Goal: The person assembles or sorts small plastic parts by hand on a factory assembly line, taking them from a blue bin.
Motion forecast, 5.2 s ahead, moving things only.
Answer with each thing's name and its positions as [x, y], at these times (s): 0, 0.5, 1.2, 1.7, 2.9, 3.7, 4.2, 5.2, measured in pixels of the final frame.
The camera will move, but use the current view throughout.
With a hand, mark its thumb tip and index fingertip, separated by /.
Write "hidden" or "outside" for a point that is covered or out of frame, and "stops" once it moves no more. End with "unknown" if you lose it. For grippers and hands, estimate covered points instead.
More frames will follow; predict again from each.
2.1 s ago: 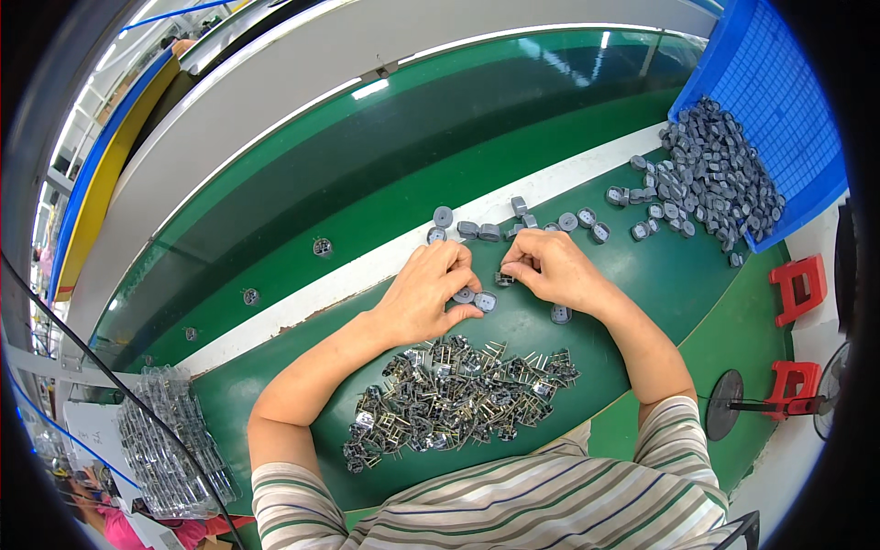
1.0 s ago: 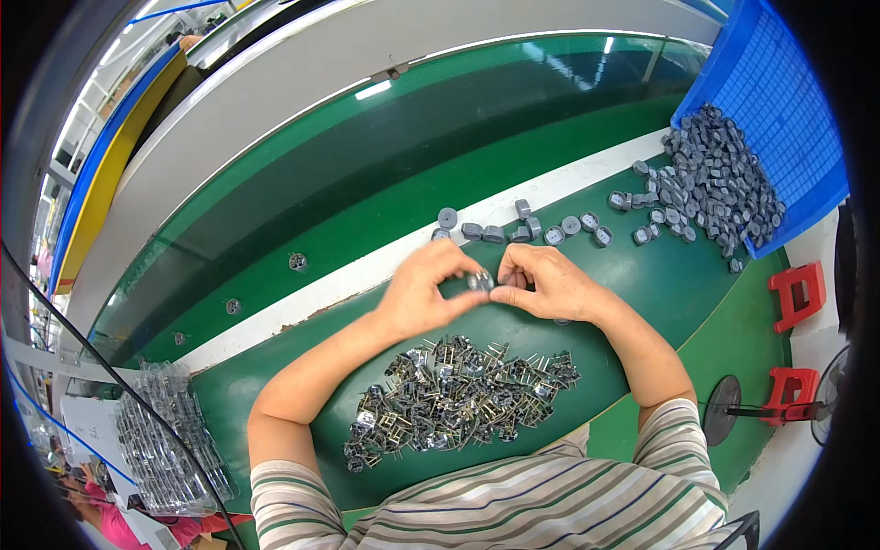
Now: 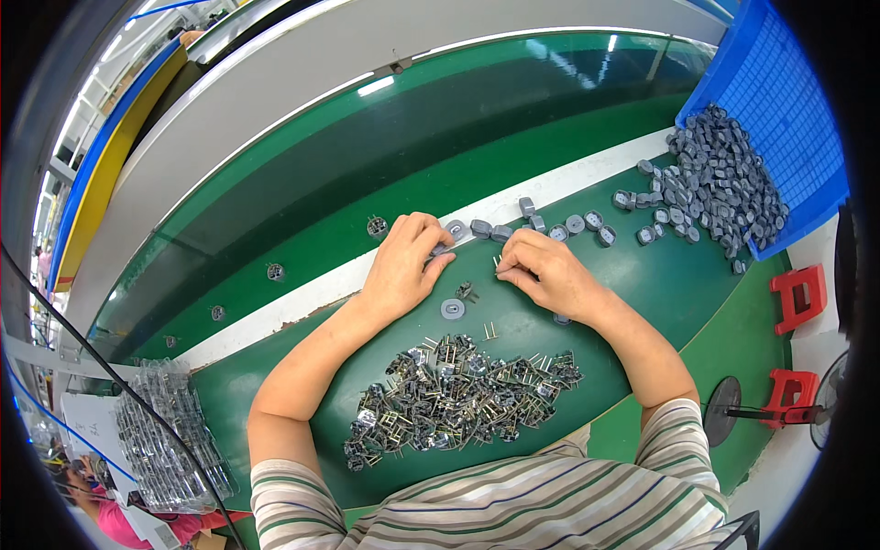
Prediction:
gray plastic cap: [457, 230] [478, 258] [489, 289] [488, 287] [482, 292] [483, 289] [396, 215] [297, 267]
gray plastic cap: [440, 249] [457, 270] [464, 281] [469, 289] [470, 291] [451, 295] [439, 298] [475, 282]
pronged metal insert: [499, 267] [496, 289] [497, 284] [487, 282] [477, 292] [483, 287] [396, 214] [297, 265]
left hand: [446, 259]/[448, 241] [471, 285]/[469, 257] [482, 302]/[482, 274] [490, 307]/[486, 275] [492, 310]/[484, 284] [490, 307]/[484, 281] [401, 228]/[387, 209] [474, 275]/[481, 263]
right hand: [501, 281]/[505, 272] [502, 285]/[507, 276] [502, 281]/[509, 274] [500, 282]/[507, 274] [498, 282]/[503, 278] [497, 292]/[510, 277] [495, 329]/[482, 317] [499, 341]/[491, 334]

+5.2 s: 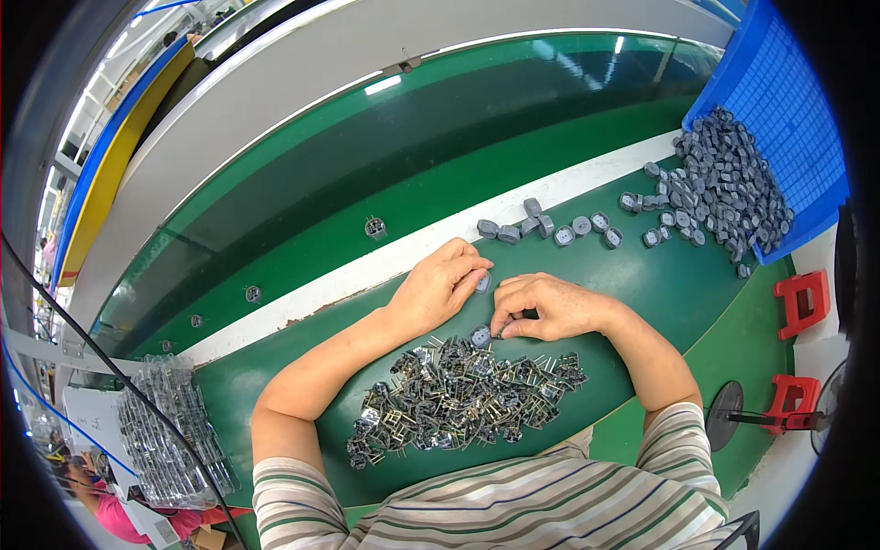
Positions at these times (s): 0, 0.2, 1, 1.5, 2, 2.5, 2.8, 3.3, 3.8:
gray plastic cap: [481, 282] [484, 282] [484, 280] [485, 290] [486, 292] [487, 294] [488, 293] [390, 207] [328, 238]
pronged metal insert: [498, 333] [499, 332] [510, 272] [495, 287] [488, 290] [489, 292] [488, 292] [390, 205] [328, 236]
left hand: [481, 275]/[488, 264] [488, 296]/[489, 275] [483, 293]/[498, 268] [489, 313]/[481, 280] [495, 314]/[479, 285] [495, 315]/[479, 286] [496, 315]/[480, 286] [402, 212]/[386, 199] [458, 335]/[488, 335]
right hand: [505, 342]/[497, 335] [504, 338]/[497, 331] [522, 280]/[524, 268] [498, 283]/[508, 276] [495, 287]/[505, 279] [498, 289]/[510, 281] [495, 290]/[505, 277] [490, 364]/[498, 347] [516, 275]/[521, 276]

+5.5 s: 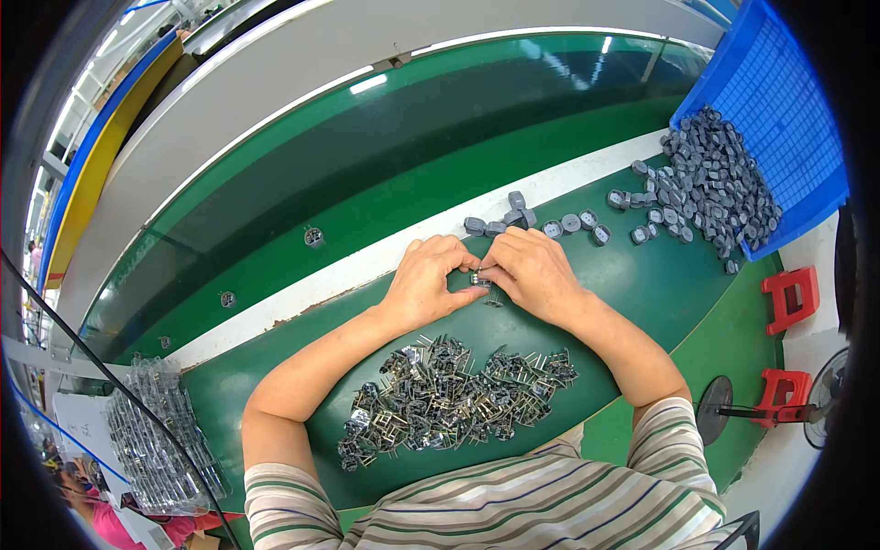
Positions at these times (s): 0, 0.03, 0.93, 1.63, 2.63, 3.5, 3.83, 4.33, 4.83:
gray plastic cap: [476, 278] [477, 277] [260, 270] stops
gray plastic cap: hidden hidden [489, 258] [477, 277] [484, 288] [417, 213] [393, 210] [328, 235] [328, 235]
gray plastic cap: hidden hidden hidden [455, 276] [464, 289] [434, 293] [434, 293] [456, 292] [458, 292]
pronged metal insert: [477, 275] [478, 275] [260, 269] stops
pronged metal insert: [492, 302] [492, 302] [492, 301] [490, 288] [487, 288] [416, 210] [393, 209] [328, 234] [328, 234]
pronged metal insert: hidden hidden hidden hidden hidden [494, 355] [489, 287] [490, 270] [492, 277]
left hand: [480, 293]/[475, 268] [480, 291]/[475, 267] [459, 267]/[468, 238] [477, 294]/[469, 265] [484, 305]/[481, 279] [419, 228]/[407, 211] [413, 223]/[395, 208] [471, 310]/[463, 286] [477, 313]/[462, 283]
right hand: [490, 272]/[494, 262] [491, 273]/[495, 261] [501, 307]/[502, 290] [492, 294]/[497, 285] [494, 284]/[503, 280] [501, 353]/[495, 345] [503, 284]/[501, 281] [508, 274]/[501, 269] [500, 280]/[495, 269]

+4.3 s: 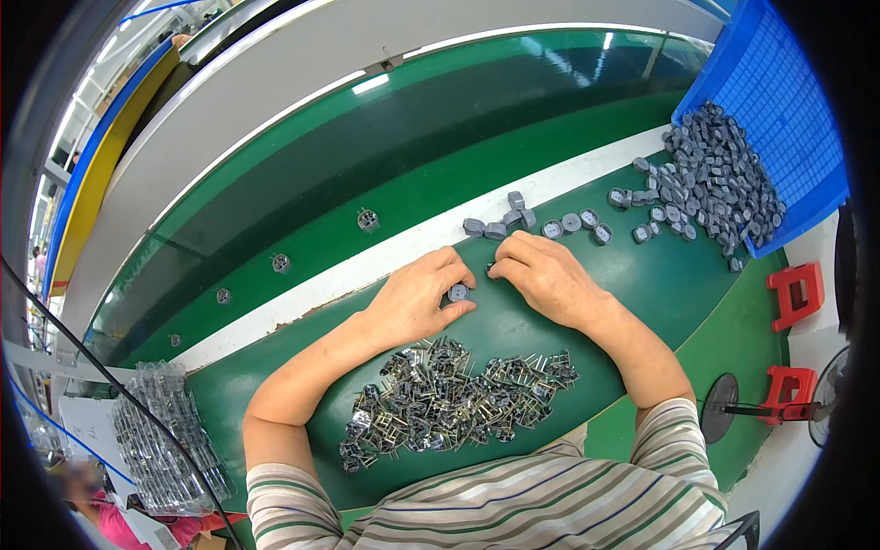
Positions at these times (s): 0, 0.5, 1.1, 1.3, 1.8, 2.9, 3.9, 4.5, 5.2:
gray plastic cap: [458, 293] [460, 293] [468, 295] [470, 295] [477, 299] [382, 209] [342, 227] stops
gray plastic cap: [473, 227] [473, 227] [473, 227] [473, 227] [473, 227] [473, 227] [463, 267] [463, 291] [466, 294]
gray plastic cap: [495, 231] [495, 231] [495, 231] [495, 231] [495, 231] [495, 231] [480, 267] [487, 292] [489, 293]
pronged metal insert: [491, 271] [492, 278] [499, 279] [500, 278] [475, 296] [382, 206] [342, 226] stops
pronged metal insert: hidden hidden hidden hidden hidden [512, 373] [508, 270] [506, 283] [502, 284]
left hand: [473, 310]/[465, 287] [479, 314]/[465, 284] [478, 313]/[483, 278] [473, 314]/[468, 281] [484, 315]/[471, 287] [391, 222]/[378, 204] [452, 283]/[459, 282] [486, 312]/[481, 282] [487, 311]/[480, 285]
right hand: [510, 275]/[503, 270] [502, 281]/[497, 269] [504, 277]/[507, 263] [506, 272]/[511, 263] [485, 292]/[496, 285] [519, 388]/[507, 374] [509, 264]/[509, 260] [509, 275]/[501, 268] [507, 272]/[511, 266]

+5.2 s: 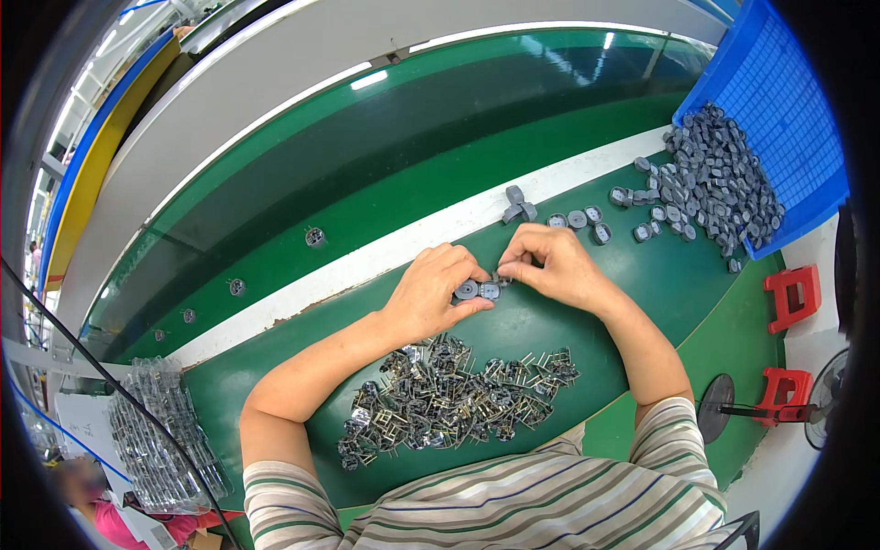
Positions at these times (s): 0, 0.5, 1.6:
pronged metal insert: [502, 280] [491, 291] [483, 286]
right hand: [507, 269]/[511, 263] [497, 284]/[509, 278] [492, 282]/[504, 276]

